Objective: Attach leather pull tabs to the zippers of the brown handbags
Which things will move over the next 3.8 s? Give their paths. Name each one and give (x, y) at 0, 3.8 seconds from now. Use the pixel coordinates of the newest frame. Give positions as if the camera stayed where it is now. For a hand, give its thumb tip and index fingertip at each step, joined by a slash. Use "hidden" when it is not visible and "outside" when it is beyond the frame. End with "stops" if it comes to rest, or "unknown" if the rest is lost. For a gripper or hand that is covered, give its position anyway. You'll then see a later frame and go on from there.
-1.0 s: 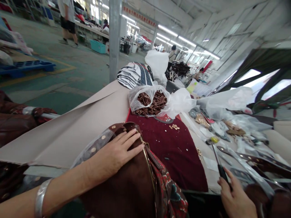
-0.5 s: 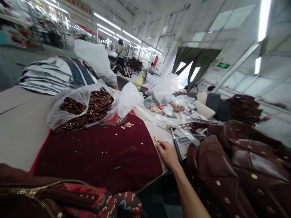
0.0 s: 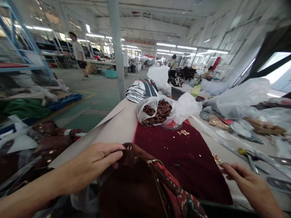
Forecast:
brown handbag with patterned panel: (143, 188) outside
left hand: (124, 153)/(125, 160) outside
right hand: (224, 167)/(222, 169) (192, 167)/(193, 168)

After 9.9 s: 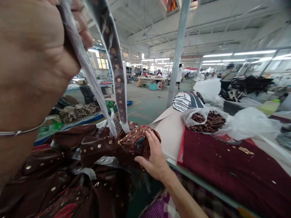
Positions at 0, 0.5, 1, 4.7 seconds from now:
brown handbag with patterned panel: (134, 147) (137, 152) (193, 213) hidden
right hand: (140, 157)/(146, 133) (152, 154)/(154, 158) (190, 178)/(190, 187) (209, 149)/(210, 151)

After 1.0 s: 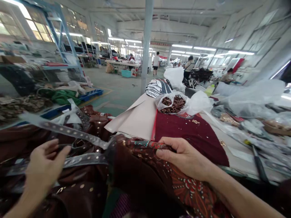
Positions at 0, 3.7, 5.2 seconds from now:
brown handbag with patterned panel: (159, 179) hidden (159, 173)
right hand: (157, 152)/(157, 159) (174, 126)/(175, 127) (150, 156)/(144, 152)

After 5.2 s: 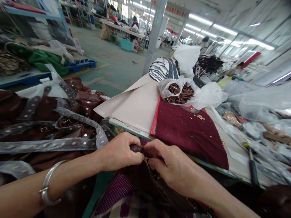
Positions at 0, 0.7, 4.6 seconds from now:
brown handbag with patterned panel: (161, 185) (157, 142) (179, 149)
left hand: (141, 156)/(132, 156) (164, 114)/(158, 111) (158, 141)/(153, 140)
right hand: (151, 160)/(143, 152) (179, 141)/(177, 143) (214, 139)/(210, 144)

